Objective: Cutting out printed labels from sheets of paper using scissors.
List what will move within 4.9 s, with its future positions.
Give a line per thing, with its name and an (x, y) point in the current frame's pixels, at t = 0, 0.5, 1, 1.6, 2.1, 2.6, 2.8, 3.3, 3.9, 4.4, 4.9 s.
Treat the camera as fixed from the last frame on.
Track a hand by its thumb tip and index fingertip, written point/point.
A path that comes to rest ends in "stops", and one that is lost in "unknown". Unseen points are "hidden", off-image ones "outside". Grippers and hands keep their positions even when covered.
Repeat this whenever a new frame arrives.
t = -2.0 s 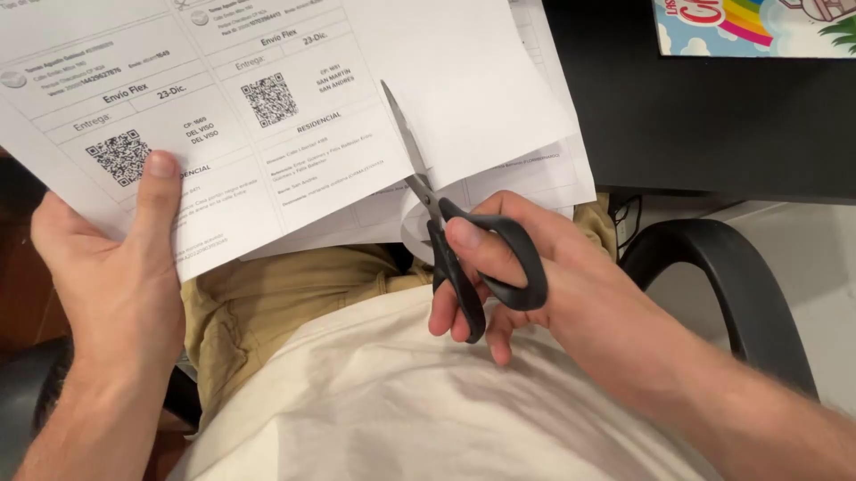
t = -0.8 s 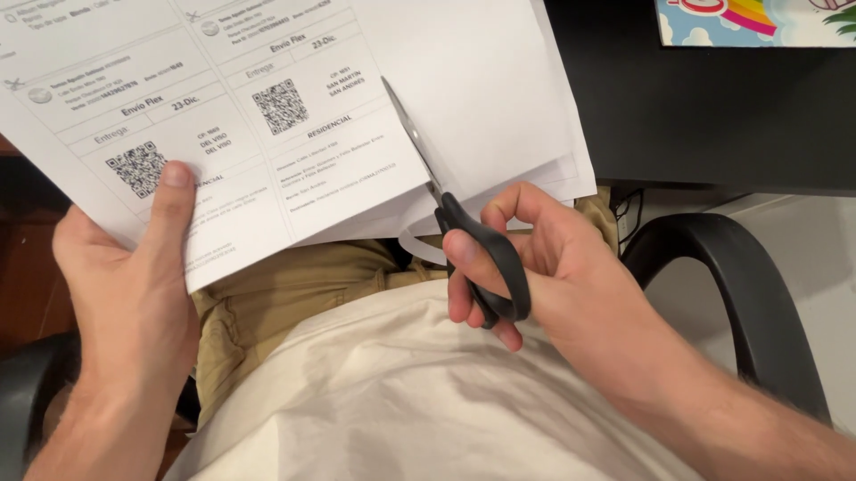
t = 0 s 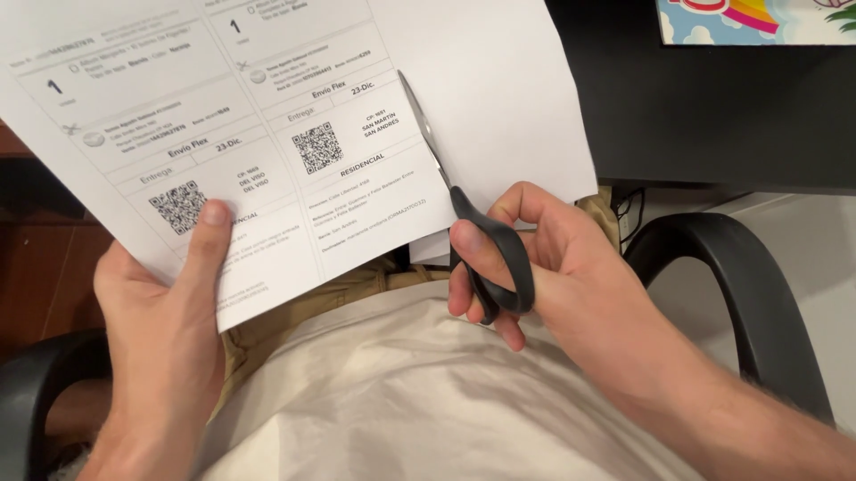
black-handled scissors: (461, 207) (456, 205) (452, 183) (445, 163) (440, 139) (448, 107) (447, 91) (441, 64) (687, 89) hidden hidden
sheet with two printed labels: (241, 150) (238, 148) (236, 141) (229, 142) (218, 144) (232, 164) (237, 168) (228, 171) (148, 211) (235, 241) outside
blank white paper offcut: hidden hidden hidden hidden (543, 47) (584, 20) (602, 4) outside (691, 86) hidden hidden
left hand: (218, 205)/(212, 169) (213, 207)/(207, 173) (216, 215)/(211, 186) (211, 221)/(211, 193) (210, 228)/(197, 195) (218, 241)/(196, 204) (224, 243)/(201, 206) (217, 250)/(200, 216) (103, 283)/(61, 289) (108, 258)/(111, 158) outside
right hand: (453, 228)/(495, 262) (447, 233)/(505, 259) (443, 212)/(494, 242) (438, 192)/(482, 219) (432, 178)/(490, 194) (441, 148)/(498, 176) (441, 131)/(489, 167) (433, 105)/(483, 141) (777, 128)/(616, 132) unknown

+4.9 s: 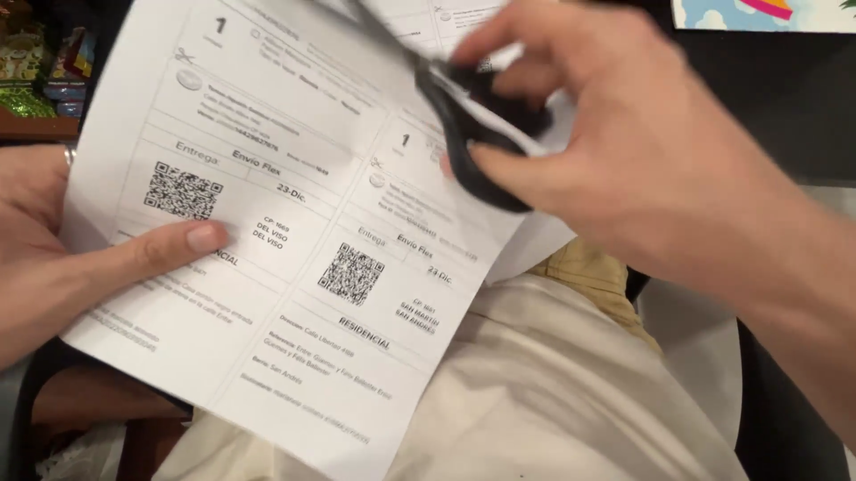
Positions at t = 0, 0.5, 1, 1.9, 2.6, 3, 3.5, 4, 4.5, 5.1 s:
black-handled scissors: (448, 91) (487, 93) (483, 83) (586, 227) (524, 214) (522, 219) (486, 198) (462, 178) (428, 164) (389, 153)
sheet with two printed labels: (274, 234) (313, 233) (292, 245) (283, 235) (267, 234) (272, 237) (265, 249) (255, 245) (240, 256) (217, 265)
blank white paper offcut: (528, 240) (528, 240) (503, 222) (526, 183) (510, 160) (514, 149) (488, 119) (466, 93) (420, 76) (372, 58)
left hand: (221, 233)/(216, 192) (202, 302)/(261, 228) (300, 290)/(284, 308) (279, 287)/(271, 301) (261, 283)/(266, 303) (268, 289)/(267, 309) (282, 304)/(284, 309) (283, 308)/(289, 307) (274, 327)/(287, 313) (259, 347)/(262, 314)
right hand: (464, 161)/(453, 91) (455, 149)/(461, 76) (436, 138)/(442, 77) (593, 241)/(672, 259) (529, 238)/(599, 252) (539, 258)/(617, 231) (504, 237)/(577, 222) (474, 217)/(550, 197) (434, 202)/(492, 204) (398, 189)/(462, 186)

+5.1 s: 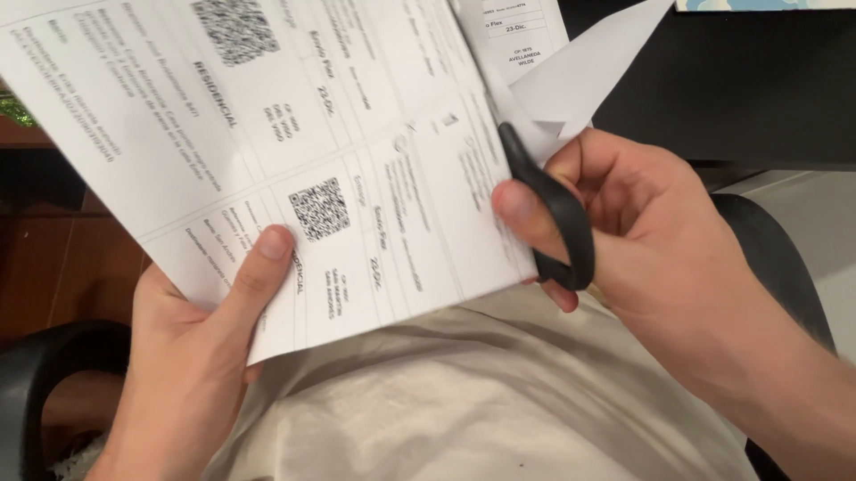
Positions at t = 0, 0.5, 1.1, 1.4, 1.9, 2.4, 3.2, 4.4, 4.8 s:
black-handled scissors: (516, 154) (506, 97) (492, 63) (486, 39) (731, 242) (563, 196) (564, 184) (558, 238) (520, 323)
sheet with two printed labels: (288, 134) (283, 148) (285, 163) (299, 172) (332, 228) (363, 279) (417, 218) (275, 125) (325, 184)
blank white paper offcut: (588, 69) (660, 28) outside outside (644, 155) (581, 279) stops
left hand: (279, 238)/(297, 199) (281, 253)/(283, 199) (285, 261)/(299, 210) (292, 260)/(295, 223) (289, 280)/(277, 286) (303, 320)/(294, 299) (333, 192)/(358, 218) (268, 165)/(263, 160) (316, 215)/(312, 213)
right hand: (497, 193)/(556, 235) (486, 136)/(496, 183) (475, 94)/(505, 143) (400, 96)/(458, 167) (807, 260)/(753, 286) (525, 210)/(544, 155) (531, 185)/(581, 147) (573, 238)/(573, 276) (530, 325)/(545, 382)

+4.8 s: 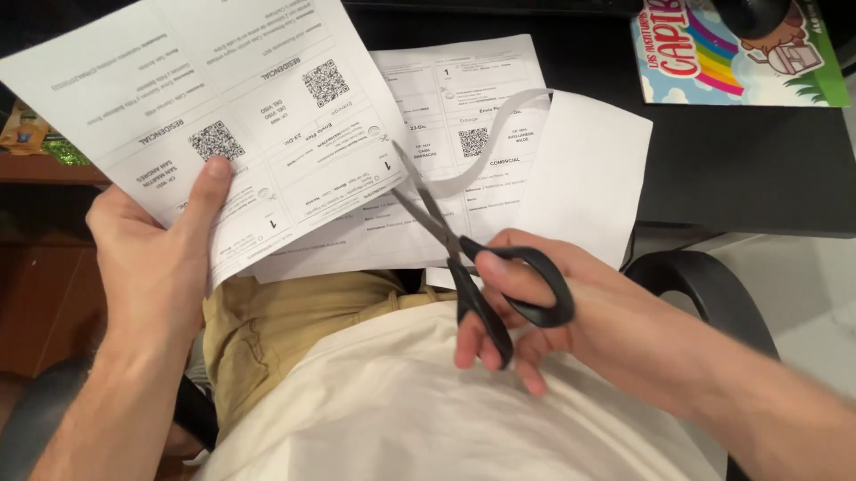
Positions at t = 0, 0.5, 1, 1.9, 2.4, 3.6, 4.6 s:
black-handled scissors: (464, 254) (488, 278) (480, 282) (470, 273) (428, 218) (425, 199) (385, 122)
sheet with two printed labels: (221, 120) (274, 166) (274, 172) (267, 172) (197, 140) (220, 168) (215, 183)
left hand: (219, 162)/(216, 157) (291, 212)/(264, 208) (291, 218)/(266, 213) (283, 225)/(262, 210) (226, 204)/(198, 184) (245, 231)/(217, 202) (239, 245)/(206, 216)
right hand: (473, 256)/(493, 305) (496, 284)/(510, 335) (485, 298)/(507, 331) (468, 302)/(514, 308) (426, 249)/(477, 253) (419, 233)/(473, 242) (377, 149)/(432, 168)

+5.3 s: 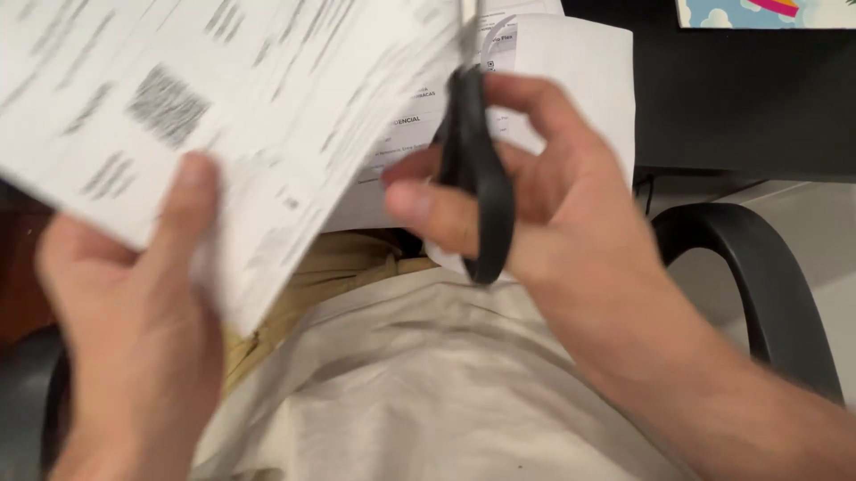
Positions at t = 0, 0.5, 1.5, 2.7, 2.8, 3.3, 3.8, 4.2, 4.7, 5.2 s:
black-handled scissors: (471, 127) (590, 100) (662, 91) (767, 67) (772, 66) (764, 77) stops
sheet with two printed labels: (221, 94) (386, 113) (415, 118) (725, 84) stops
blank white paper offcut: (575, 73) (575, 73) (575, 73) (567, 169) (565, 164) (546, 158) (405, 208) (361, 202) (448, 253) (421, 229)
left hand: (201, 170)/(196, 143) (388, 213)/(396, 177) (419, 191)/(448, 231) (528, 196)/(540, 144) (531, 180)/(522, 161) (529, 75)/(503, 59) (390, 152)/(396, 177) (318, 162)/(298, 137) (482, 250)/(467, 169) (401, 162)/(433, 149)
right hand: (402, 204)/(445, 96) (506, 162)/(540, 104) (668, 117)/(668, 75) unknown

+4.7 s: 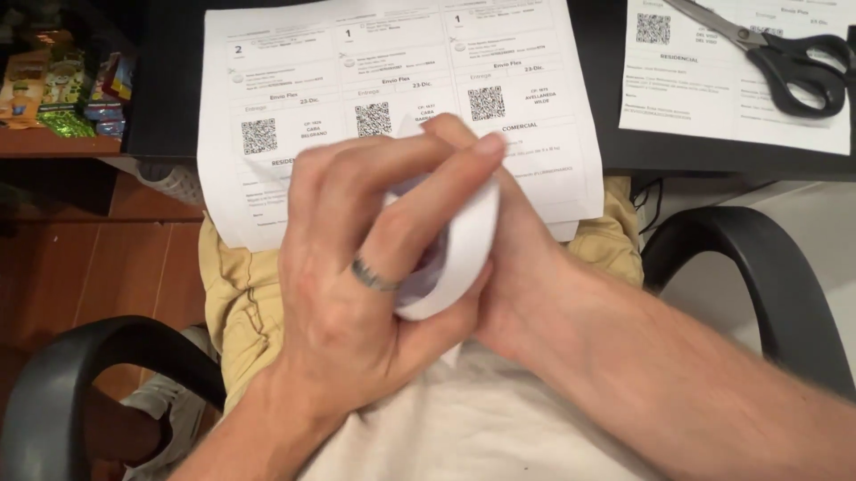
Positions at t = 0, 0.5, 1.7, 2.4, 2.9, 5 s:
blank white paper offcut: (448, 240) (420, 217) (341, 141) (395, 200) (401, 220) hidden
left hand: (483, 238)/(465, 153) (399, 149)/(431, 134) (332, 102)/(387, 90) (297, 84)/(426, 50) (360, 140)/(447, 98) (348, 175)/(321, 130)
right hand: (409, 127)/(409, 170) (422, 146)/(391, 144) (317, 128)/(327, 65) (298, 192)/(339, 190) (347, 203)/(308, 188) (471, 234)/(459, 145)

